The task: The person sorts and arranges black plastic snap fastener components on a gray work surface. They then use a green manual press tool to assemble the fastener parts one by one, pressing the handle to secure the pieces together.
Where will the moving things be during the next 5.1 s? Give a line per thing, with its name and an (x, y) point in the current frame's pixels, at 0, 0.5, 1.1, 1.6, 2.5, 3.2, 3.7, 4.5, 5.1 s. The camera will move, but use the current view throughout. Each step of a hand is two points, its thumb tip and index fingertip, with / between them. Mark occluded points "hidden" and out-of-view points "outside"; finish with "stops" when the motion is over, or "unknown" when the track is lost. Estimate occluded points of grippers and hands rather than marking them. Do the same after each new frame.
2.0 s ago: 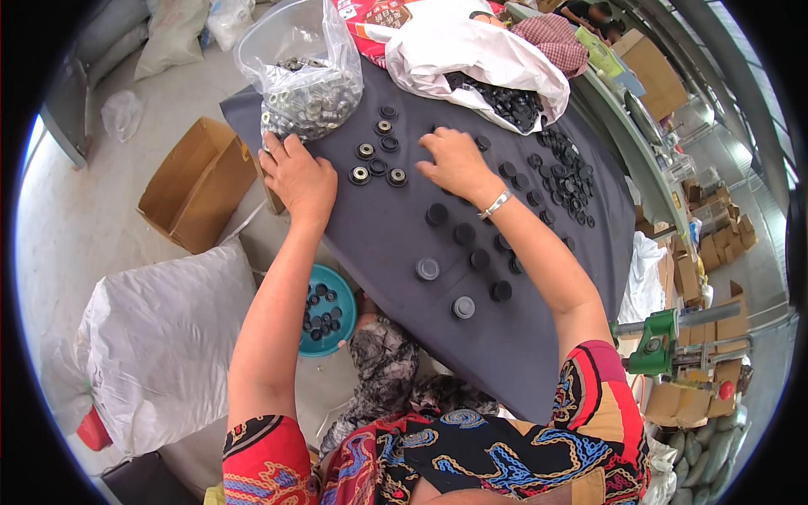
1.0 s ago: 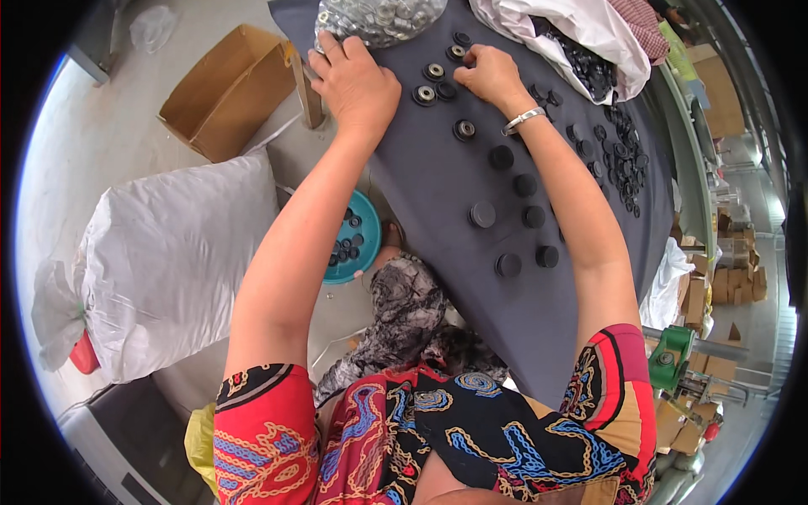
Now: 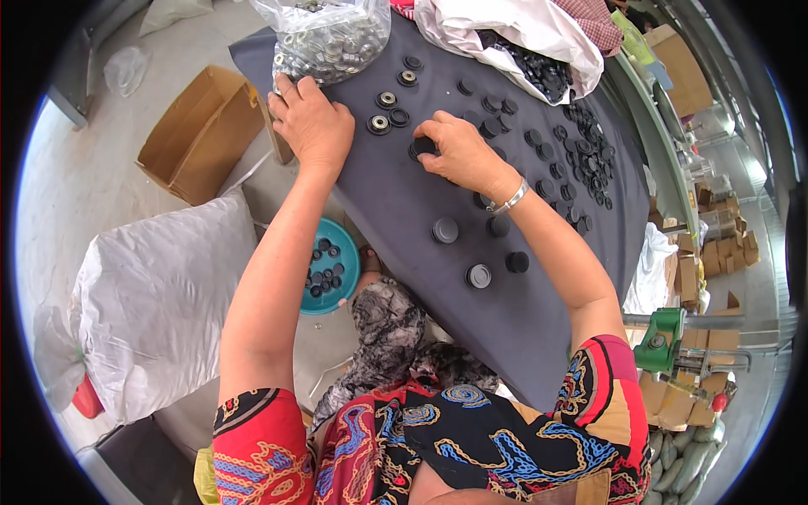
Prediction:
black round base with metal insert: (423, 151) (425, 171) stops
black round base with metal insert: (379, 124) (379, 124) (379, 124) (372, 121) (385, 149) stops
black plastic cap: (423, 146) (425, 170) stops
black plastic cap: (399, 117) (399, 117) (416, 123) (372, 117) (385, 148) stops
black plastic cap: (413, 63) (413, 63) (413, 63) (413, 63) hidden (393, 97) (391, 112) stops
left hand: (327, 103)/(307, 86) (327, 105)/(307, 87) (328, 105)/(307, 88) (328, 105)/(308, 88) (327, 108)/(306, 87) (328, 106)/(306, 86) (327, 107)/(304, 87) (275, 227)/(266, 213) (311, 270)/(306, 251)
right hand: (426, 157)/(419, 138) (401, 129)/(410, 106) (416, 129)/(414, 108) (375, 129)/(376, 113) (402, 63)/(414, 59) (394, 107)/(391, 86) (393, 121)/(391, 107) (488, 283)/(492, 267) (509, 313)/(515, 300)

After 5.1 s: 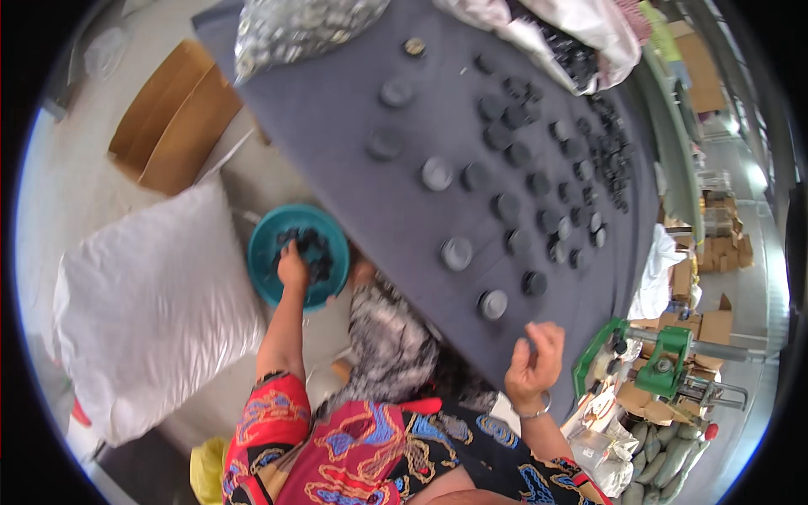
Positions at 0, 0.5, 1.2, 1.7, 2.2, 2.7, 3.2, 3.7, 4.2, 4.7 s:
black round base with metal insert: (414, 48) (414, 48) (414, 48) (414, 48) (416, 51) (406, 49) (436, 93) (464, 111) (464, 111) hidden
black plastic cap: hidden hidden hidden hidden (421, 44) (408, 44) (437, 90) (465, 109) (465, 109) hidden
left hand: (299, 259)/(293, 239) (317, 246)/(315, 244) (325, 293)/(324, 272) (375, 322)/(371, 290) (392, 333)/(397, 327) (343, 276)/(351, 267) (437, 145)/(423, 93) (469, 200)/(471, 150) (495, 229)/(502, 190) (508, 105)/(503, 58)
right hand: (521, 339)/(530, 328) (511, 340)/(520, 328) (421, 358)/(440, 334) (421, 329)/(425, 299) (419, 55)/(416, 39) (409, 55)/(407, 47) (435, 101)/(437, 86) (468, 140)/(472, 117) (465, 282)/(509, 230) (516, 343)/(552, 303)

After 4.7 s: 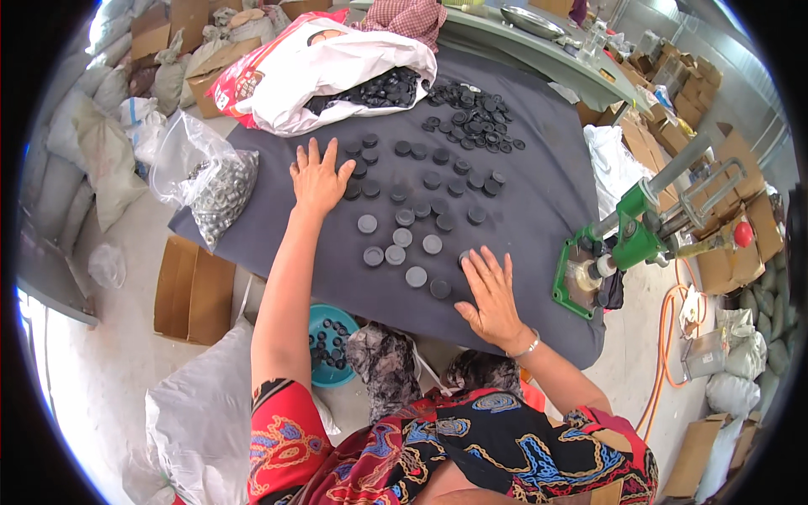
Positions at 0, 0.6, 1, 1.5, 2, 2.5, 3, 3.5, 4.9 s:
press lever with red knob: (710, 244) (710, 244) (710, 244) (710, 244) (710, 244) (710, 244) (710, 244) (710, 246) (679, 303)
round black capped fastener: (439, 288) (439, 288) (439, 288) (439, 288) (439, 288) (442, 291) (564, 281) (587, 271) hidden
left hand: (352, 165)/(332, 141) (404, 188)/(397, 161) (430, 198)/(424, 167) (443, 167)/(439, 147) (451, 171)/(449, 146) (436, 299)/(438, 277) (554, 285)/(561, 248) (580, 277)/(584, 240) (459, 266)/(461, 248)
right hand: (453, 306)/(466, 260) (458, 296)/(474, 253) (457, 295)/(474, 252) (461, 292)/(475, 253) (473, 276)/(480, 257) (576, 312)/(582, 301) (758, 229)/(745, 202) (740, 187)/(724, 176) (698, 303)/(696, 284)

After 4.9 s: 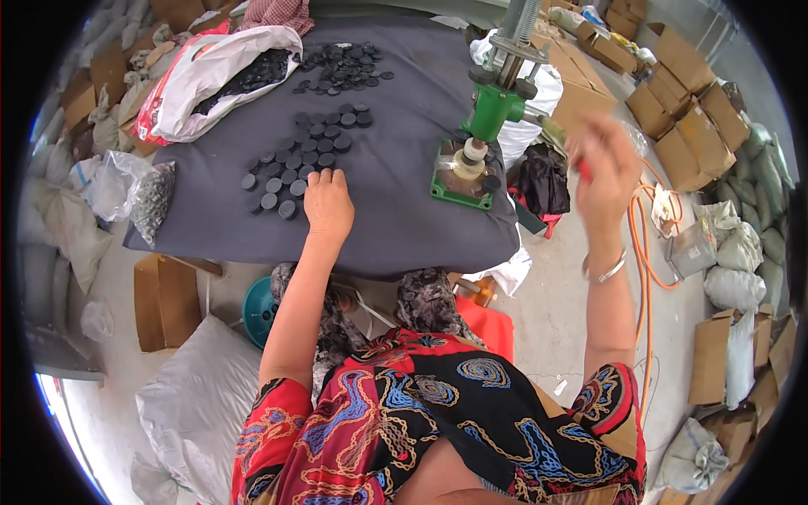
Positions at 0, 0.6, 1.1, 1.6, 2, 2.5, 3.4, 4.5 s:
press lever with red knob: (564, 149) (577, 73) (580, 74) (565, 140) (548, 163) (576, 89) (578, 82) (575, 89)
round black capped fastener: (324, 178) (370, 179) (467, 160) (466, 156) hidden hidden hidden hidden
round black capped fastener: hidden hidden hidden hidden hidden (354, 197) (464, 158) hidden
left hand: (341, 193)/(338, 176) (379, 184)/(370, 158) (465, 172)/(458, 142) (470, 168)/(458, 138) (358, 177)/(350, 156) (355, 207)/(353, 192) (467, 169)/(458, 135) (305, 216)/(299, 202)
right hand: (587, 138)/(574, 118) (606, 17)/(589, 14) (606, 14)/(584, 11) (592, 147)/(572, 125) (546, 210)/(536, 194) (606, 32)/(585, 19) (612, 28)/(589, 19) (606, 35)/(584, 25)

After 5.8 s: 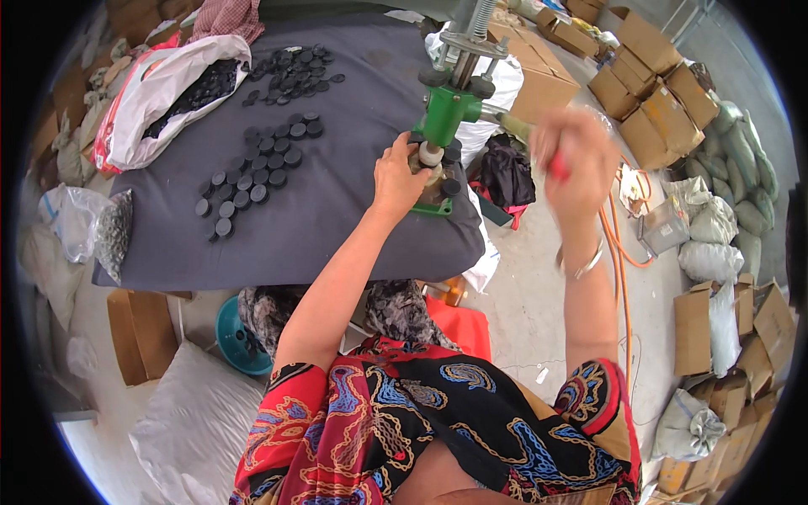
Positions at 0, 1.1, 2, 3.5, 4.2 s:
press lever with red knob: (528, 135) (541, 70) (522, 163) (542, 76) (545, 104)
round black capped fastener: hidden (338, 192) (420, 160) hidden hidden
round black capped fastener: hidden hidden hidden (335, 181) (426, 160)
left hand: (426, 172)/(409, 135) (345, 199)/(337, 178) (431, 170)/(409, 131) (342, 187)/(327, 162) (434, 169)/(415, 135)
right hand: (561, 144)/(539, 125) (573, 5)/outside (536, 192)/(520, 170) (580, 13)/(549, 4) (589, 65)/(559, 46)

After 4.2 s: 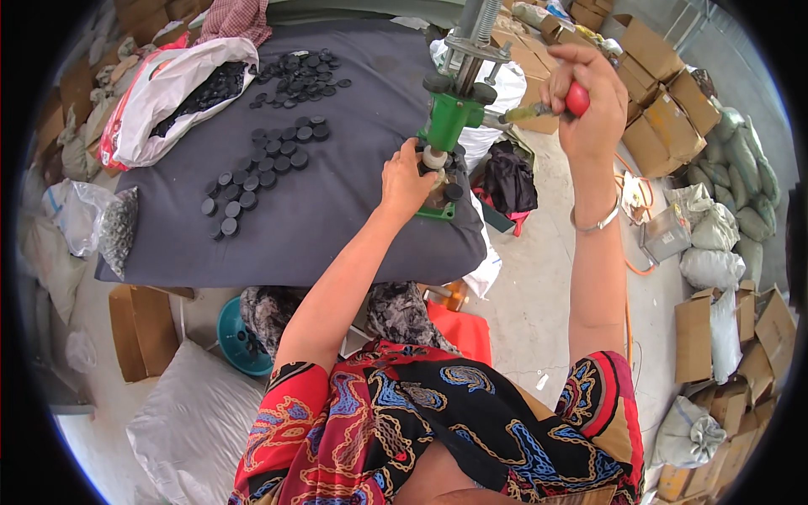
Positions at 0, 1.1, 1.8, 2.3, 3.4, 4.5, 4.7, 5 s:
press lever with red knob: (538, 109) (537, 94) (536, 79) (524, 139) (539, 84) (524, 145) (502, 176) (520, 172)
round black capped fastener: hidden (297, 213) (422, 171) (420, 166) hidden hidden hidden hidden
round black capped fastener: hidden (228, 228) (228, 228) (228, 228) (275, 230) (420, 166) hidden hidden
left hand: (432, 175)/(413, 141) (303, 221)/(300, 208) (422, 182)/(412, 146) (431, 177)/(414, 139) (282, 237)/(275, 220) (429, 176)/(411, 140) (394, 187)/(378, 153) (257, 209)/(237, 192)
right hand: (580, 70)/(551, 51) (571, 41)/(545, 29) (572, 14)/(543, 9) (566, 142)/(540, 122) (569, 24)/(543, 15) (562, 158)/(537, 140) (496, 235)/(488, 225) (541, 196)/(526, 184)

